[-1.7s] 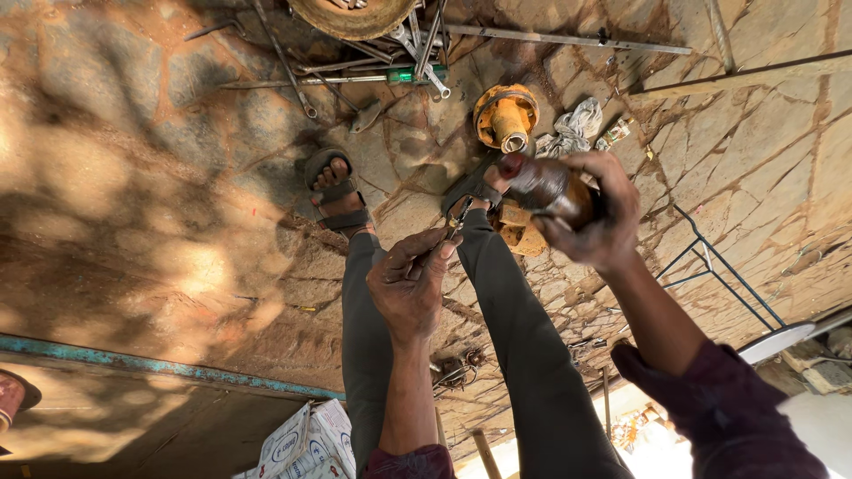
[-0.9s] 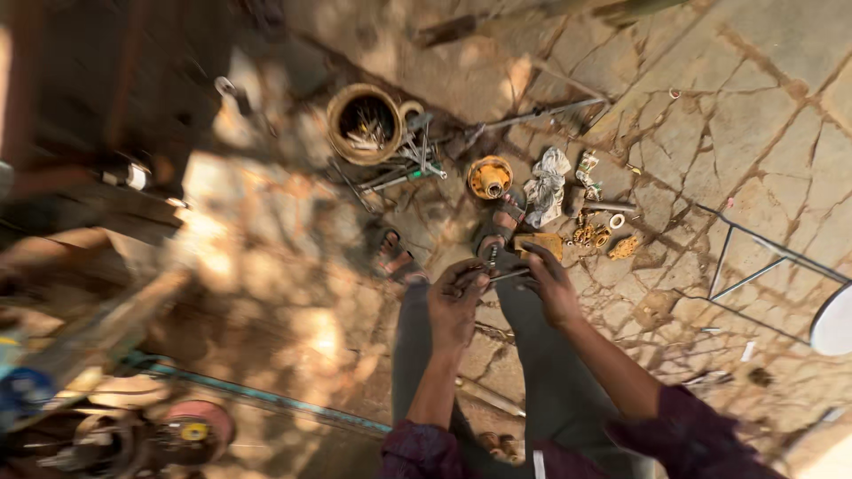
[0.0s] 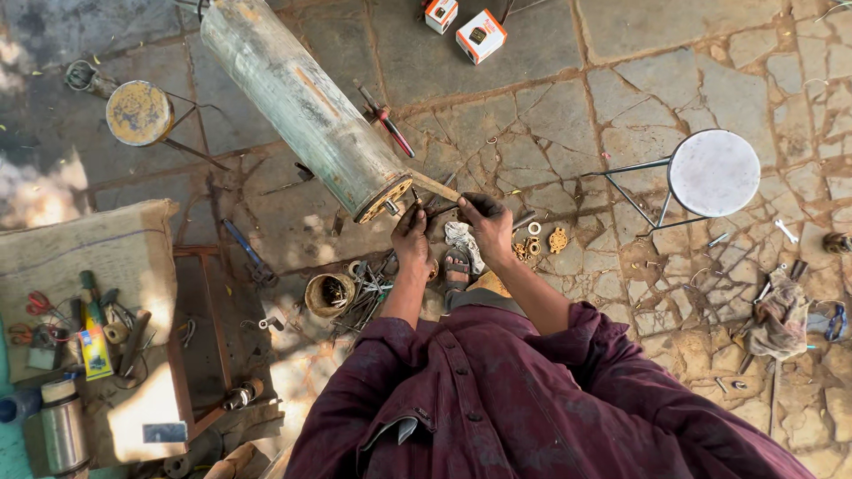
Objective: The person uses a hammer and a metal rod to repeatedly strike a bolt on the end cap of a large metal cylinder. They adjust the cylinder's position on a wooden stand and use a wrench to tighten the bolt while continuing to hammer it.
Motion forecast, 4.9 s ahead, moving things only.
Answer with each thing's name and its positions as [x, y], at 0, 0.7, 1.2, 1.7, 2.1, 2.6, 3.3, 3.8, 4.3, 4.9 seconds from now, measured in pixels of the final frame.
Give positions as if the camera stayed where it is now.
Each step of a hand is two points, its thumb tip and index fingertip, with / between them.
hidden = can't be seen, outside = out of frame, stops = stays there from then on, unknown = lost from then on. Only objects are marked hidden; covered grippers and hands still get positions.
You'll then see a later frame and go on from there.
L-shaped metal hex key: [441, 209] [426, 214] [435, 210] [426, 229] [435, 211] [429, 211] [446, 192] [453, 179] [437, 201] [436, 196]
large grey metal cylinder: [306, 104] [306, 104] [306, 104] [306, 104] [306, 104] [343, 22] [331, 54] [337, 24] stops
left hand: [424, 214]/[421, 206] [414, 221]/[411, 213] [414, 218]/[411, 214] [422, 216]/[404, 217] [397, 185]/[380, 183] [403, 124]/[408, 121] stops
right hand: [463, 200]/[463, 197] [439, 209]/[442, 206] [446, 198]/[447, 194] [421, 236]/[418, 236] [450, 200]/[439, 204] [436, 231]/[428, 217] [452, 218]/[444, 199] [468, 171]/[473, 171] [440, 202]/[440, 209] [436, 197]/[426, 206]

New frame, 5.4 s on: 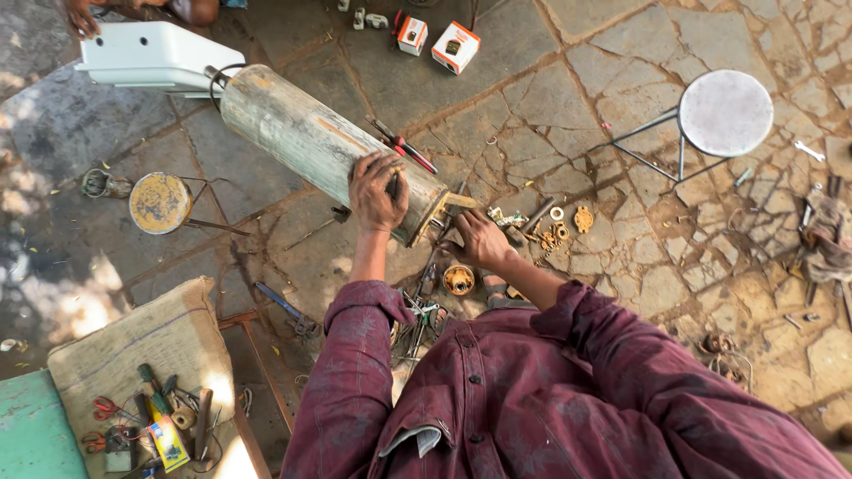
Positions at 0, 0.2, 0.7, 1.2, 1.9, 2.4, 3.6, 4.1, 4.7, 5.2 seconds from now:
L-shaped metal hex key: [447, 229] [449, 213] [451, 214] [445, 236] [448, 207] [445, 218] [454, 245] stops
red-handled pliers: [403, 146] [403, 146] [403, 146] [403, 146] [403, 146] [403, 146] [403, 146] [403, 146] [403, 146] [407, 165]
dirty white rag: [497, 247] [497, 247] [497, 247] [497, 247] [497, 247] [497, 247] [497, 247] [482, 290] [546, 263] [519, 236]
large grey metal cylinder: [332, 150] [330, 151] [331, 145] [332, 154] [330, 136] [326, 148] [358, 148] [360, 155] [362, 163] [333, 171]
left hand: [400, 171]/[401, 161] [401, 171]/[402, 162] [398, 171]/[400, 163] [399, 173]/[401, 164] [397, 176]/[398, 164] [395, 176]/[399, 168] [421, 193]/[420, 185] unknown
right hand: [446, 243]/[458, 227] [460, 215]/[461, 213] [455, 222]/[459, 214] [441, 247]/[442, 244] [455, 208]/[455, 212] [448, 227]/[448, 223] [516, 290]/[522, 298] [477, 297]/[490, 291] [544, 277]/[551, 281] [400, 172]/[407, 167]

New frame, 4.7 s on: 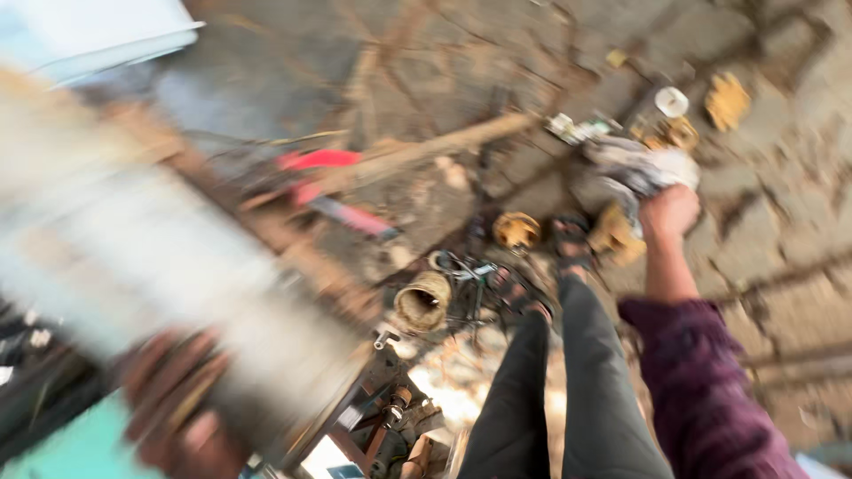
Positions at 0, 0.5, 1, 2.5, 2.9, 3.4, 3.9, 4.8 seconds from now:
L-shaped metal hex key: outside outside outside [359, 347] [378, 335] [502, 348] hidden hidden
red-handled pliers: [319, 190] [236, 212] [541, 213] [548, 333] [544, 341] [529, 387] [529, 426] outside
dirty white rag: [642, 169] [574, 160] stops
large grey metal cylinder: [133, 266] [96, 310] [85, 293] [157, 300] stops
left hand: [204, 414]/[230, 350] [146, 460]/[173, 396] [136, 449]/[136, 408] [374, 375]/[401, 361] [398, 365]/[418, 363] [505, 371]/[522, 368] [520, 330]/[531, 323] outside/[529, 469]
right hand: [641, 186]/[655, 190] [236, 227]/[256, 193] [504, 300]/[514, 260] [537, 366]/[515, 339] [529, 365]/[509, 364] [531, 434]/[543, 403] outside outside

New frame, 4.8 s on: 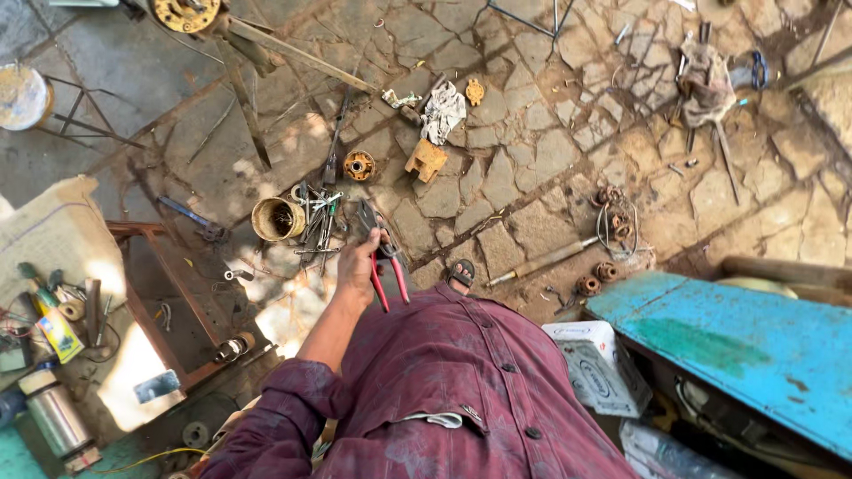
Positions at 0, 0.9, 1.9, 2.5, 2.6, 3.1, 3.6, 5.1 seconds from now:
red-handled pliers: [381, 253] [382, 237] [370, 169] [339, 129] [340, 115] [328, 66] [320, 61] [290, 155]
left hand: [378, 229]/[384, 232] [381, 221]/[395, 231] [263, 111]/[278, 114] [272, 103]/[281, 104] [273, 102]/[281, 103] [272, 102]/[281, 103] [272, 101]/[279, 100] [279, 64]/[282, 58]
right hand: [716, 322]/[743, 328] [472, 255]/[472, 250] [363, 188]/[367, 151] [339, 130]/[350, 96] [342, 120]/[343, 89] [333, 47]/[319, 65] [335, 37]/[310, 64] [268, 176]/[272, 166]

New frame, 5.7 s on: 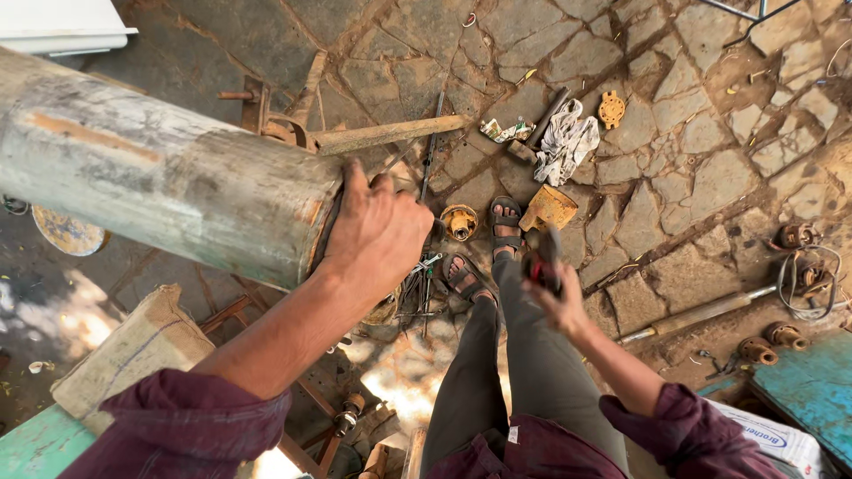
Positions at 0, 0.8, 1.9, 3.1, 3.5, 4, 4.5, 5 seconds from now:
L-shaped metal hex key: hidden hidden hidden [416, 211] [402, 177] hidden hidden hidden
red-handled pliers: [545, 266] [500, 184] [476, 128] [440, 244] [433, 208] [428, 249] [421, 251] [492, 123]
large grey metal cylinder: [140, 166] [140, 166] [140, 166] [80, 150] [48, 184] [4, 173] [23, 160] [89, 128]
left hand: [409, 219]/[403, 231] [397, 204]/[395, 214] [399, 211]/[404, 212] [311, 257]/[306, 199] [281, 247]/[254, 180] [260, 265]/[239, 206] [388, 245]/[385, 213] [395, 217]/[402, 193]
right hand: [521, 286]/[527, 273] [500, 185]/[505, 177] [444, 79]/[441, 151] [409, 255]/[422, 241] [417, 225]/[416, 226] [409, 277]/[406, 286] [403, 296]/[407, 281] [490, 79]/[492, 82]

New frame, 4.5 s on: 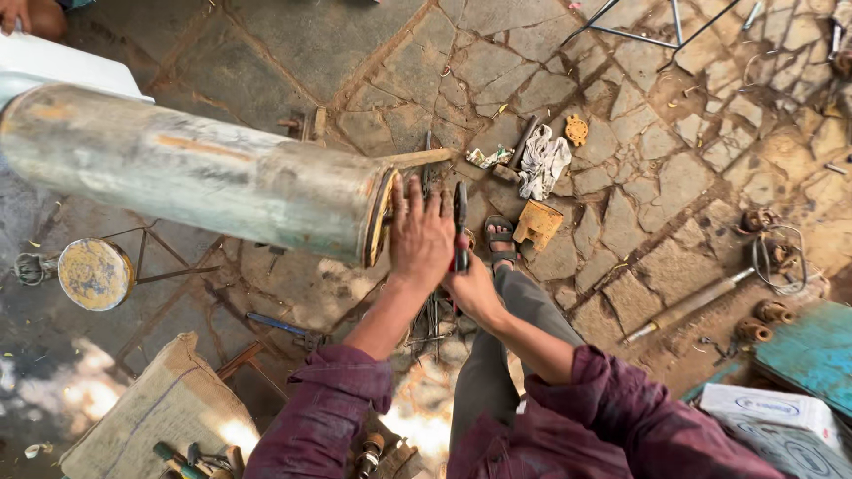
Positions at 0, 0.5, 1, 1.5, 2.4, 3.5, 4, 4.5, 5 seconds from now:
L-shaped metal hex key: hidden hidden [429, 173] [451, 189] [438, 190] [433, 166] [447, 168] [460, 170] [473, 172]
red-handled pliers: [459, 237] [504, 133] [490, 126] [491, 132] [462, 259] [509, 262] [519, 142] [502, 113] [515, 115]
large grey metal cylinder: [197, 173] [252, 144] [281, 120] [268, 142] [200, 154] [260, 150] [260, 150] [260, 150] [269, 151]
left hand: [446, 219]/[439, 199] [446, 202]/[447, 187] [452, 198]/[454, 170] [417, 216]/[401, 188] [396, 228]/[383, 201] [471, 189]/[466, 175] [464, 181]/[460, 169] [466, 185]/[466, 167] [435, 200]/[434, 177]
right hand: [449, 274]/[450, 263] [498, 106]/[503, 105] [482, 91]/[488, 88] [478, 93]/[488, 89] [445, 295]/[447, 295] [499, 292]/[499, 279] [501, 134]/[514, 109] [490, 82]/[498, 78] [507, 74]/[517, 70]

